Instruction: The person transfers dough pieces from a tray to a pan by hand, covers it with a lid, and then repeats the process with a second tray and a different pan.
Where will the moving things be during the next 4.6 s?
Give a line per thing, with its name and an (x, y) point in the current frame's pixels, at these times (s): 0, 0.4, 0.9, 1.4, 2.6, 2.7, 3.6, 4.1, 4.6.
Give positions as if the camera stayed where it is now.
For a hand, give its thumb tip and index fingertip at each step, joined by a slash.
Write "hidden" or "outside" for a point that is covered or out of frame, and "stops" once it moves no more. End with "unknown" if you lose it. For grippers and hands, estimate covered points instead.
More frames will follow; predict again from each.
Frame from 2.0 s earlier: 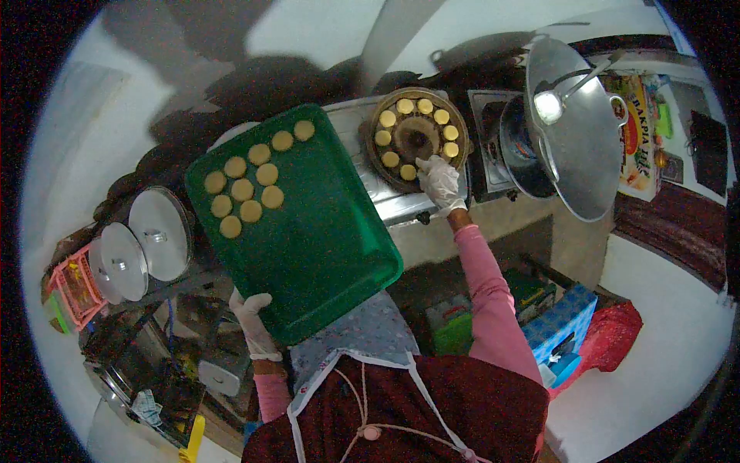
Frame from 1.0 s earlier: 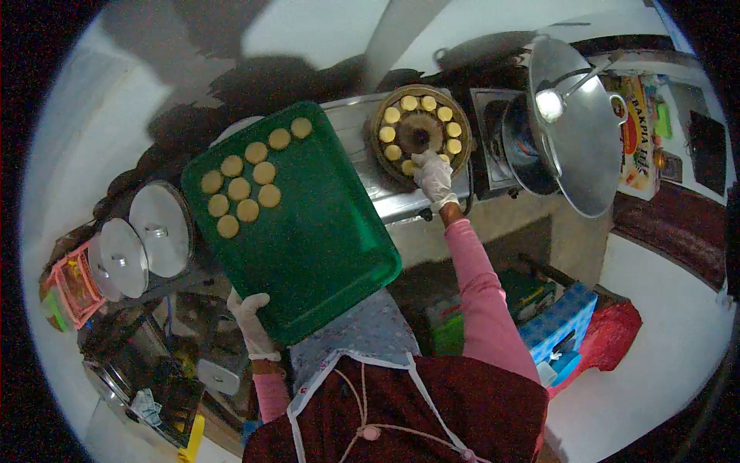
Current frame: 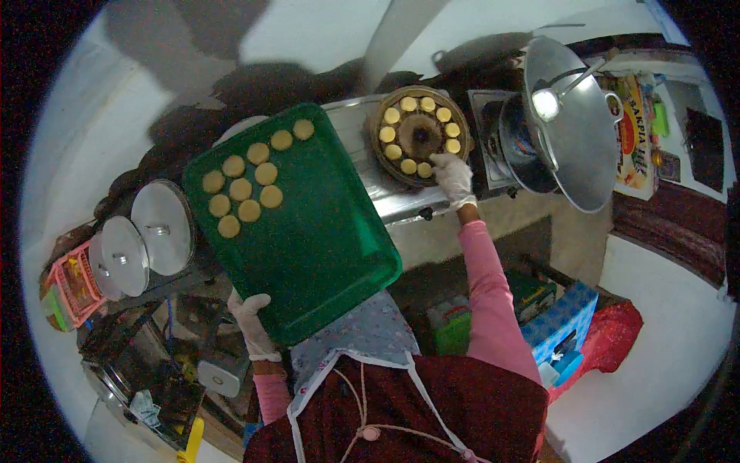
green plastic tray: (293, 221) (291, 223) (290, 223) (297, 221) (315, 238) (316, 237) (316, 225) (324, 236) (304, 231)
round dough piece: (281, 140) (281, 140) (281, 140) (281, 140) (321, 174) (321, 175) (415, 150) stops
round dough piece: (303, 130) (303, 130) (303, 130) (303, 130) (303, 130) (303, 130) (303, 130) (344, 149) (408, 127)
left hand: (261, 295)/(261, 285) (258, 296)/(258, 287) (252, 297)/(261, 294) (267, 295)/(260, 268) (278, 297)/(275, 266) (278, 298)/(275, 267) (280, 290)/(275, 260) (284, 295)/(283, 262) (270, 296)/(266, 269)
right hand: (433, 167)/(435, 156) (437, 154)/(444, 157) (436, 154)/(435, 144) (399, 131)/(397, 120) (327, 173)/(332, 155) (328, 177)/(333, 160) (418, 137)/(418, 124) (359, 151)/(358, 147) (410, 128)/(414, 120)

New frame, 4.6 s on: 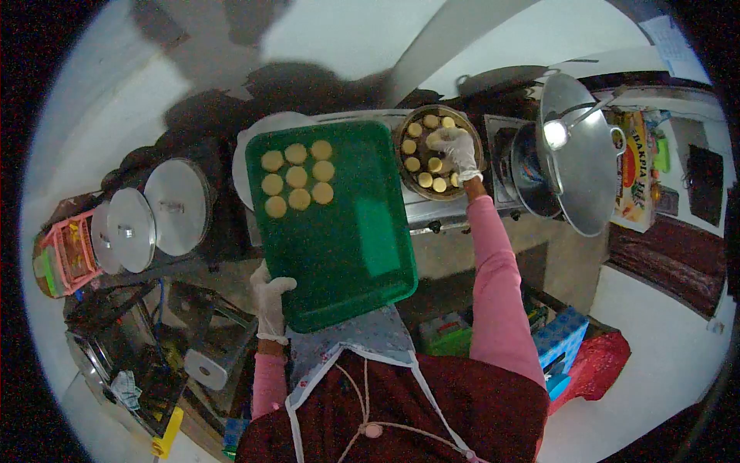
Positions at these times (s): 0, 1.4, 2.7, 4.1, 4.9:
green plastic tray: (332, 223) (347, 223) (358, 219) (353, 208) (344, 222)
round dough piece: (323, 170) (355, 165) (440, 137) stops
round dough piece: (321, 150) (321, 150) (367, 148) hidden (452, 150)
round dough piece: (321, 192) (321, 192) (321, 192) (321, 192) (354, 202)
left hand: (290, 282)/(289, 256) (303, 274)/(303, 243) (314, 273)/(314, 238) (310, 266)/(308, 238) (302, 275)/(303, 245)
right hand: (433, 144)/(437, 136) (358, 161)/(365, 158) (364, 145)/(366, 144) (447, 133)/(444, 129) (347, 202)/(353, 191)

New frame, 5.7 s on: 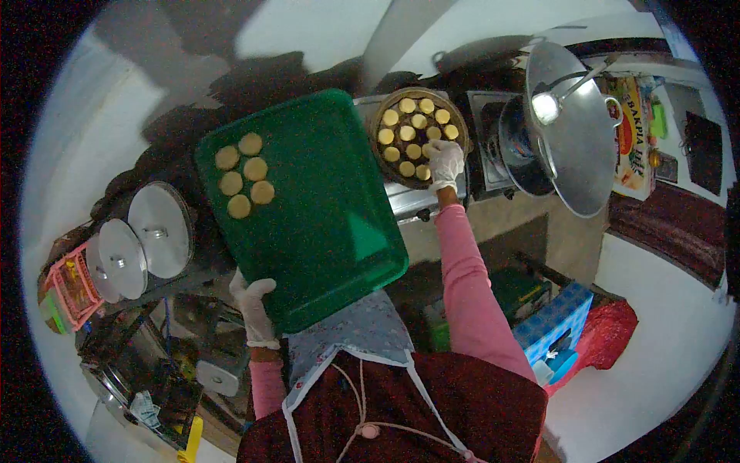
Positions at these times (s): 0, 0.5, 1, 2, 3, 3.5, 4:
green plastic tray: (303, 208) (243, 224) (173, 302) (164, 393) (239, 215) (251, 233) (264, 242)
round metal lid: (123, 258) (123, 258) (123, 258) (122, 261) (430, 145) (425, 138) (430, 143)
left hand: (270, 281)/(261, 259) (224, 317)/(211, 293) (198, 383)/(188, 367) (192, 430)/(189, 418) (202, 310)/(198, 286) (233, 333)/(221, 308) (243, 337)/(231, 313)
right hand: (428, 146)/(435, 143) (461, 140)/(462, 136) (295, 180)/(294, 168) (128, 265)/(123, 256) (431, 147)/(441, 151) (423, 139)/(435, 136) (441, 173)/(441, 176)

